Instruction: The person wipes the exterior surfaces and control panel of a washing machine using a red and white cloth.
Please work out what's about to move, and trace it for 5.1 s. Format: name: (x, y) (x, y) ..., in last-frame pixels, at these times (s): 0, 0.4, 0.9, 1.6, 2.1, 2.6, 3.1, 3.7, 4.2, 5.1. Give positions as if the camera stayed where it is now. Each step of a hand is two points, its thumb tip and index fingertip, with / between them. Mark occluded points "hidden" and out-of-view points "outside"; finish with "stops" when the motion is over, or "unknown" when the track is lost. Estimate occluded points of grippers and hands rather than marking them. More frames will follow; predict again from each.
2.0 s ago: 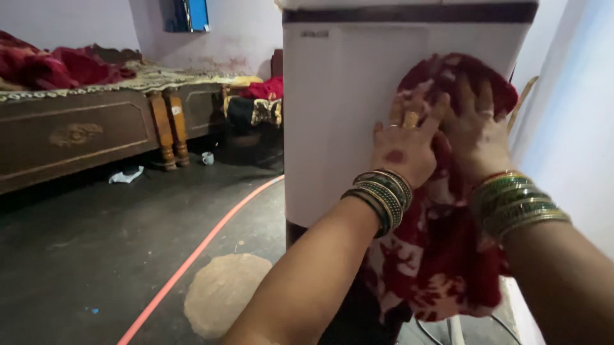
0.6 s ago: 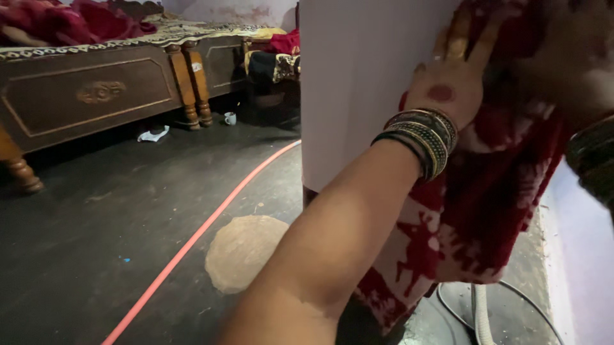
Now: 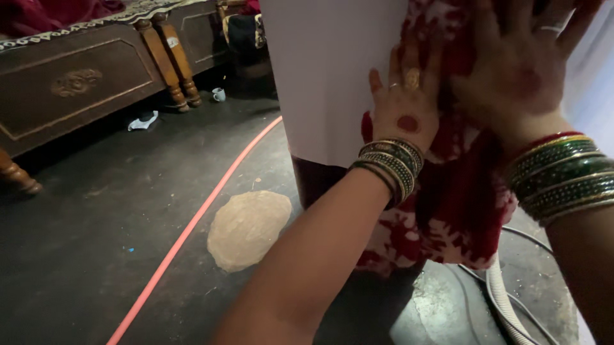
red and white cloth: (451, 149) (444, 177) (440, 189) (422, 200) (421, 210) (425, 242) (486, 190) (464, 168) (466, 182) (495, 178)
left hand: (420, 100)/(437, 43) (417, 141)/(422, 91) (413, 176)/(409, 131) (396, 205)/(393, 169) (417, 172)/(410, 133) (464, 160)/(462, 107) (463, 165)/(472, 107) (424, 183)/(449, 132) (423, 186)/(455, 139) (515, 89)/(521, 34)
right hand: (455, 74)/outside (435, 120)/(463, 54) (429, 150)/(442, 110) (418, 185)/(424, 149) (414, 186)/(419, 155) (420, 200)/(425, 173) (465, 119)/(477, 95) (457, 86)/(440, 58) (489, 105)/(473, 67) (500, 108)/(515, 58)

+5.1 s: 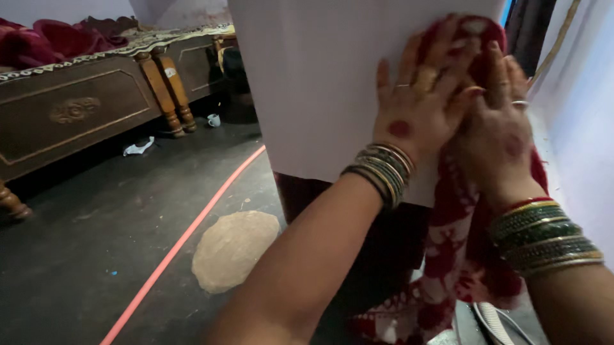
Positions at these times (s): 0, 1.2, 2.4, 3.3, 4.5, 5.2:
red and white cloth: (460, 177) (432, 202) (427, 214) (485, 262) outside outside
left hand: (470, 96)/(466, 49) (446, 156)/(422, 94) (443, 190)/(422, 129) (497, 207)/(460, 117) outside (592, 246)/outside
right hand: (455, 113)/(461, 69) (427, 150)/(428, 119) (420, 174)/(423, 151) (485, 193)/(482, 145) unknown

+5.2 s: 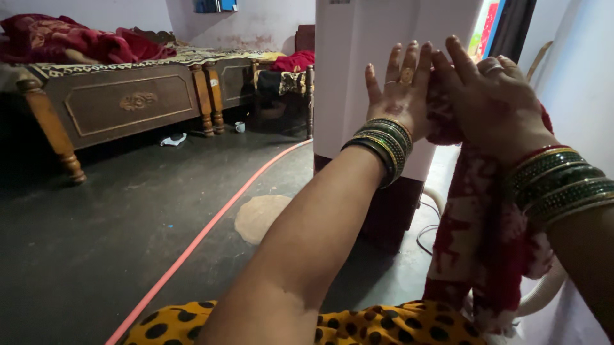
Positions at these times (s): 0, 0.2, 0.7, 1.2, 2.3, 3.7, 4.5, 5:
red and white cloth: (480, 196) (477, 203) (446, 221) (386, 230) (325, 225) (315, 233) (291, 218) (299, 237)
left hand: (440, 124)/(424, 44) (440, 127)/(411, 57) (410, 143)/(379, 89) (349, 156)/(329, 114) (280, 169)/(275, 134) (282, 189)/(276, 155) (269, 161)/(250, 126) (252, 180)/(233, 150)
right hand: (439, 119)/(438, 50) (423, 148)/(424, 59) (401, 152)/(388, 93) (356, 146)/(334, 118) (293, 155)/(272, 136) (290, 168)/(271, 156) (272, 155)/(252, 132) unknown

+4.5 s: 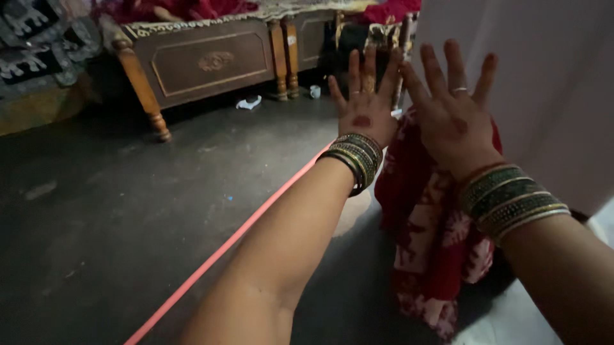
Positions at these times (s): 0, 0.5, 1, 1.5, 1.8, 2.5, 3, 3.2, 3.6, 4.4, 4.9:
red and white cloth: (432, 211) (424, 228) (389, 220) (385, 187) (418, 86) outside hidden hidden hidden outside outside
left hand: (407, 105)/(399, 41) (370, 127)/(353, 76) (355, 143)/(337, 108) (354, 121)/(340, 74) (409, 8)/outside outside unknown

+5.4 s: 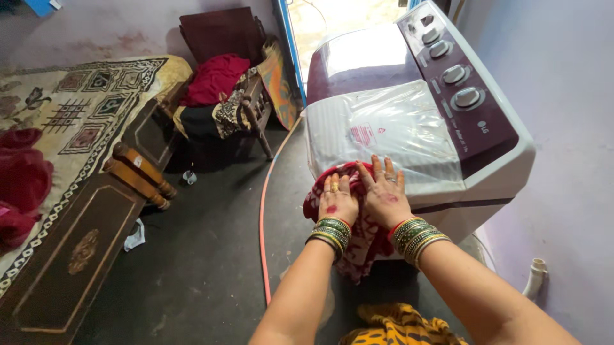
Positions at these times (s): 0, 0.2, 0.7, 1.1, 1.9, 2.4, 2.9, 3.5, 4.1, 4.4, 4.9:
red and white cloth: (357, 220) (363, 223) (543, 171) (582, 143) (510, 97) (528, 96) (522, 91) (509, 90) (505, 100) (497, 97) (501, 79)
left hand: (353, 194)/(343, 176) (352, 194)/(349, 187) (521, 149)/(526, 136) (538, 104)/(532, 95) (501, 101)/(482, 83) (557, 114)/(508, 89) (557, 133)/(508, 93) (517, 117)/(484, 73) (532, 138)/(478, 101) (528, 132)/(478, 93) (530, 117)/(481, 85)
right hand: (365, 193)/(360, 162) (366, 203)/(363, 169) (518, 190)/(587, 119) (578, 110)/outside (490, 77)/(488, 53) (516, 111)/(503, 83) (513, 109)/(500, 79) (490, 86)/(482, 59) (487, 105)/(478, 81) (483, 102)/(474, 81) (489, 87)/(482, 61)

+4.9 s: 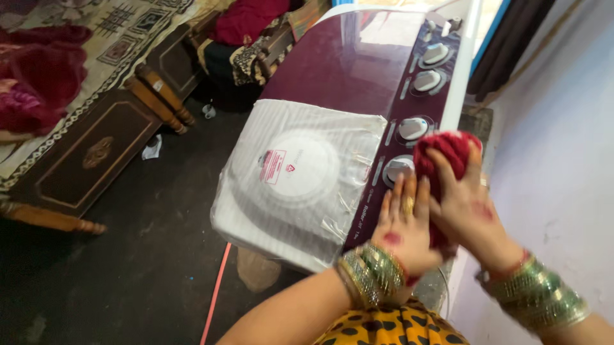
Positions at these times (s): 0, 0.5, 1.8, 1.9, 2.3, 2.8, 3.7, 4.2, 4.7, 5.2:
red and white cloth: (443, 182) (460, 174) (443, 150) (443, 155) (442, 144) (449, 156) (450, 160) (439, 156) (432, 167) (437, 157)
left hand: (452, 249)/(418, 176) (461, 212)/(440, 142) (460, 246)/(451, 221) (463, 244)/(465, 224) (459, 238)/(442, 221) (459, 232)/(453, 219) (453, 234)/(453, 218) (451, 237)/(442, 227) (446, 238)/(440, 227) (450, 242)/(436, 230)
right hand: (420, 187)/(431, 148) (439, 159)/(447, 120) (426, 157)/(425, 130) (416, 151)/(426, 117) (422, 139)/(435, 101) (434, 135)/(459, 99) (403, 145)/(437, 103) (409, 170)/(431, 121) (393, 172)/(413, 127) (408, 154)/(439, 114)

